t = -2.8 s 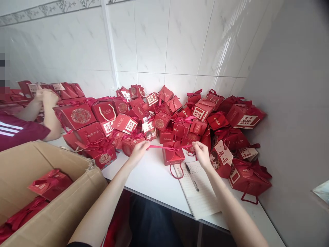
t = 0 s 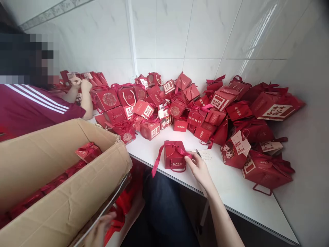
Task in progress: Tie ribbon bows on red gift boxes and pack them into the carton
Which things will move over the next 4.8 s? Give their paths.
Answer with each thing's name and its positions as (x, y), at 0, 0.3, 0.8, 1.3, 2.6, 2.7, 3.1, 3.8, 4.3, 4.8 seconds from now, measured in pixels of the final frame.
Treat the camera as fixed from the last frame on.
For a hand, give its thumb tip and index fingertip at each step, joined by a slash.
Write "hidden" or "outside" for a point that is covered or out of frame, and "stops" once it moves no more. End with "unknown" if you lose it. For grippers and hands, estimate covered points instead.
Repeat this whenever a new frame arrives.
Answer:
left hand: (112, 217)/(120, 215) (158, 174)/(160, 174) (165, 149)/(161, 154) (159, 148)/(159, 156) (170, 108)/(169, 116) (157, 110)/(154, 119) (168, 148)/(164, 150) (168, 153)/(161, 159) (165, 153)/(158, 161) (166, 153)/(159, 161)
right hand: (186, 155)/(185, 154) (184, 157)/(188, 163) (187, 153)/(191, 161) (192, 148)/(195, 156) (188, 109)/(190, 112) (213, 112)/(209, 118) (181, 156)/(189, 160) (181, 155)/(188, 158) (186, 156)/(189, 163) (187, 160)/(191, 165)

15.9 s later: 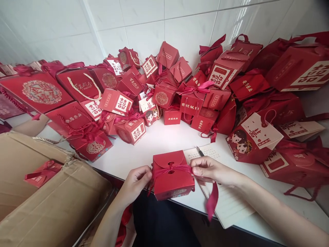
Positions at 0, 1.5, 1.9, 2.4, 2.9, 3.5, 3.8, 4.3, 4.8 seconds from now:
red gift box with ribbon: (172, 175) (173, 174) (173, 174) (170, 175) (168, 185) (165, 194) (165, 197) (166, 197) (167, 189)
left hand: (153, 170)/(146, 183) (151, 173)/(148, 184) (139, 176)/(135, 187) (110, 178)/(111, 182) (122, 147)/(128, 140) (150, 98)/(157, 111) (155, 89)/(148, 118) (160, 87)/(142, 125) (26, 105)/(96, 123)
right hand: (191, 170)/(198, 177) (189, 171)/(196, 178) (197, 171)/(205, 174) (214, 158)/(210, 160) (196, 146)/(190, 142) (163, 102)/(178, 129) (157, 99)/(178, 127) (163, 92)/(184, 127) (270, 94)/(236, 145)

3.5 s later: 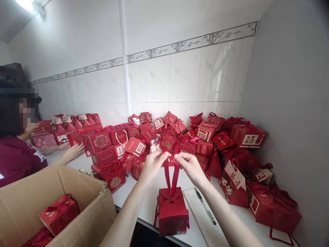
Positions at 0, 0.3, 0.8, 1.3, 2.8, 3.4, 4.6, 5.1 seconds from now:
red gift box with ribbon: (172, 211) (173, 211) (173, 209) (173, 206) (174, 207) (175, 205) (173, 209) (173, 208)
left hand: (168, 152)/(169, 157) (170, 150)/(166, 160) (172, 150)/(164, 163) (126, 152)/(141, 161) (161, 199)/(157, 213) (162, 199)/(155, 214) (160, 198)/(154, 215) unknown
right hand: (173, 155)/(178, 166) (171, 154)/(178, 165) (173, 152)/(181, 165) (211, 154)/(207, 177) (185, 198)/(192, 206) (184, 198)/(190, 208) (184, 200)/(189, 211) unknown

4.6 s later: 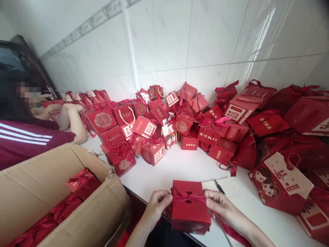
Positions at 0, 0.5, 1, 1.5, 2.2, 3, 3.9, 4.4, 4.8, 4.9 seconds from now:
red gift box with ribbon: (190, 207) (190, 205) (190, 204) (190, 202) (190, 202) (189, 199) (188, 202) stops

